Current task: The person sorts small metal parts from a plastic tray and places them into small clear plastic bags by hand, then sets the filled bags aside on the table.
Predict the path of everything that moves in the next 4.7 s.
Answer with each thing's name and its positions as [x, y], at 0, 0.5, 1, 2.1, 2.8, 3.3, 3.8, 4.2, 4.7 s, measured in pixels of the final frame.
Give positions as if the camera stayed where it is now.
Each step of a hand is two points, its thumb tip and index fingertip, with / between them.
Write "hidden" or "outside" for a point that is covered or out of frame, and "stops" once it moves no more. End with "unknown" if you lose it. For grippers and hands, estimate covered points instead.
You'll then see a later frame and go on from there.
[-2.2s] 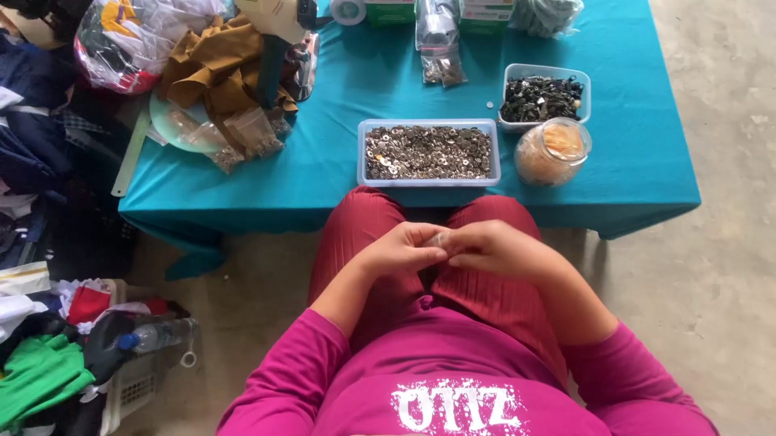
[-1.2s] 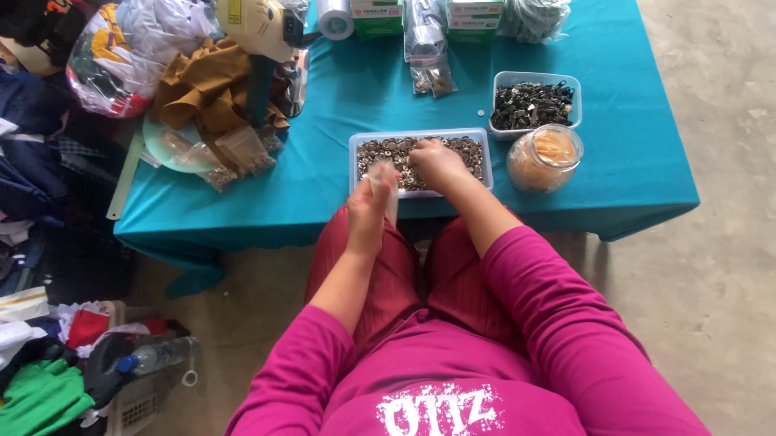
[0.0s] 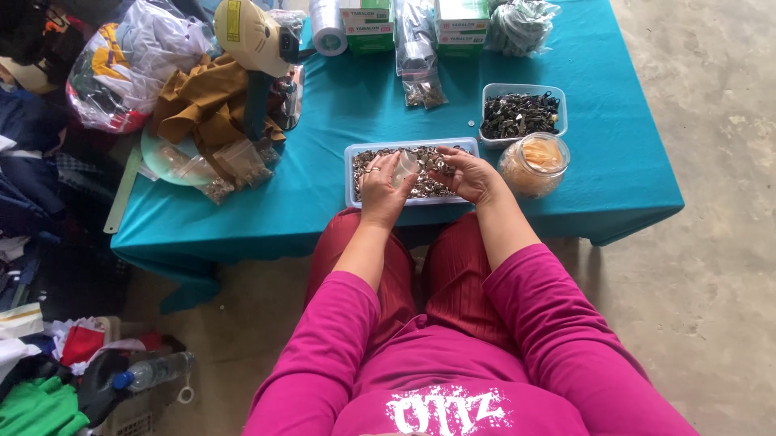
right hand: [442, 159]/[439, 147] [440, 154]/[440, 146] [439, 154]/[432, 139] [426, 159]/[422, 145] stops

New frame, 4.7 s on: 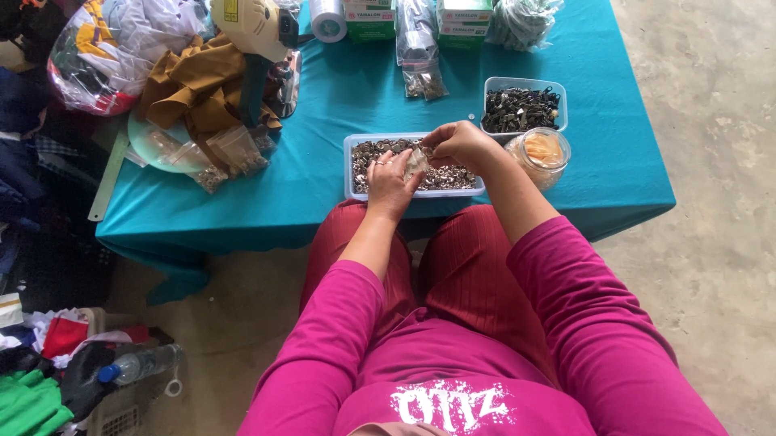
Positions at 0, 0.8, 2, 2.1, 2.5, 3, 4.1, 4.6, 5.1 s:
small clear plastic bag: [416, 162] [415, 162] [415, 160] [415, 160] [415, 159] [413, 159] [412, 179] [428, 186] [422, 196]
left hand: [422, 174]/[411, 151] [424, 173]/[411, 151] [424, 170]/[411, 148] [425, 169]/[411, 147] [426, 169]/[410, 147] [423, 167]/[410, 144] [399, 156]/[409, 147] [434, 208]/[437, 194] [425, 179]/[427, 175]
right hand: [431, 154]/[423, 139] [436, 156]/[422, 139] [432, 152]/[418, 136] [431, 150]/[418, 134] [432, 143]/[418, 134] [422, 141]/[418, 137] [421, 168]/[416, 167] [442, 168]/[445, 172] [432, 179]/[436, 180]

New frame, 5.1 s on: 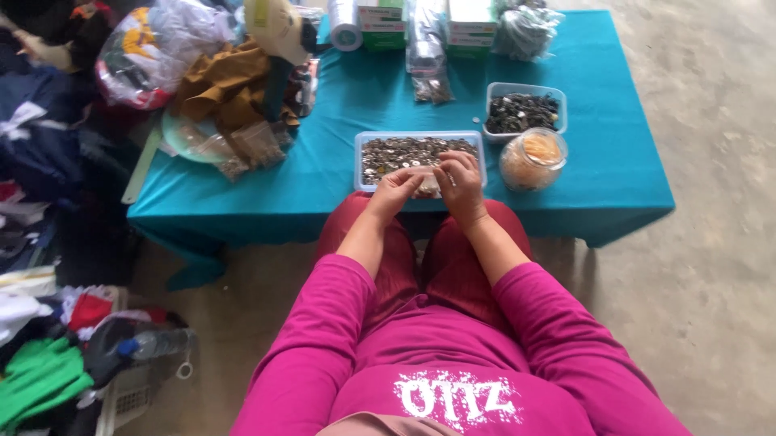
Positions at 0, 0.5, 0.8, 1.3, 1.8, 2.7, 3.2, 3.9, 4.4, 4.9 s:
small clear plastic bag: [424, 182] [277, 165] [253, 162] [295, 172] [251, 163] stops
small clear plastic bag: hidden hidden hidden hidden hidden hidden [562, 121] [481, 230] [482, 245] [449, 270]
left hand: [428, 170]/[431, 166] [276, 153]/[282, 152] [251, 152]/[251, 150] [299, 159]/[294, 161] [250, 157]/[251, 152] [360, 189]/[334, 149] [408, 201]/[399, 163] [487, 266]/[494, 205] [472, 250]/[465, 247] [454, 260]/[453, 256]
right hand: [435, 168]/[438, 170] [453, 180]/[450, 173] [448, 178]/[446, 171] [442, 186]/[440, 177] [437, 190]/[435, 180] [532, 142]/[534, 139] [580, 120]/[585, 121] [522, 217]/[521, 218] [532, 254]/[543, 230] [462, 267]/[463, 261]

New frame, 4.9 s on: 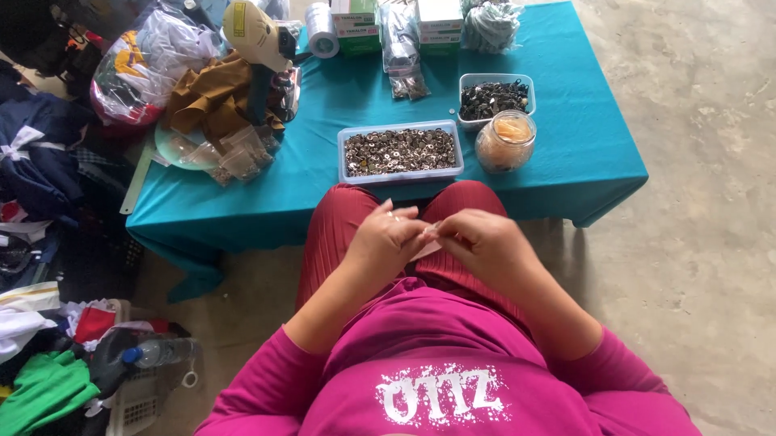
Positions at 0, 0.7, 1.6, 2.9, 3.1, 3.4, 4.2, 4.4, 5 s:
small clear plastic bag: [427, 242] [427, 274] [416, 242] [374, 145] [378, 146] [387, 149] [391, 152] stops
left hand: [432, 234]/[431, 231] [431, 286]/[450, 263] [430, 259]/[427, 256] [393, 150]/[371, 129] [396, 154]/[375, 132] [402, 159]/[384, 134] [405, 162]/[389, 137] stops
right hand: [437, 236]/[436, 231] [436, 288]/[416, 283] [411, 249]/[412, 264] [420, 159]/[419, 150] [428, 150]/[425, 138] [434, 128]/[427, 133] [424, 144]/[424, 136] [426, 148]/[425, 138] [416, 134]/[413, 123]

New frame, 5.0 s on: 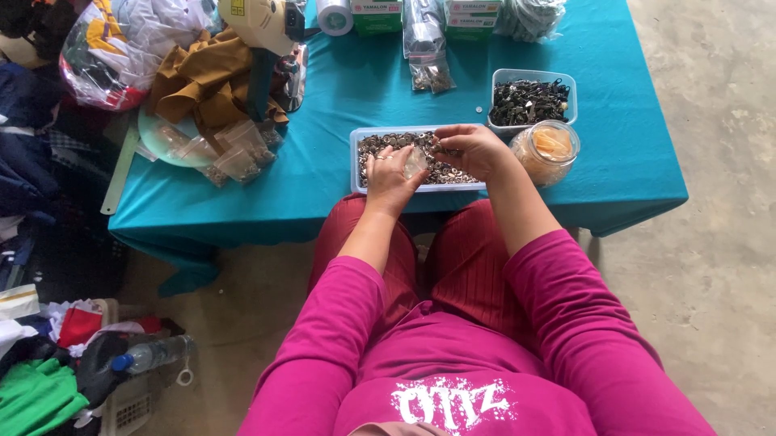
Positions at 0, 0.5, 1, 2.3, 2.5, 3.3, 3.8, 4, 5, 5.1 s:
right hand: [441, 142]/[437, 128] [433, 149]/[426, 134] [432, 152]/[423, 138] [432, 154]/[422, 142] [430, 152]/[420, 140] [433, 151]/[422, 138] [432, 146]/[421, 134] [442, 136]/[436, 121] [433, 151]/[427, 137] [434, 149]/[428, 136]

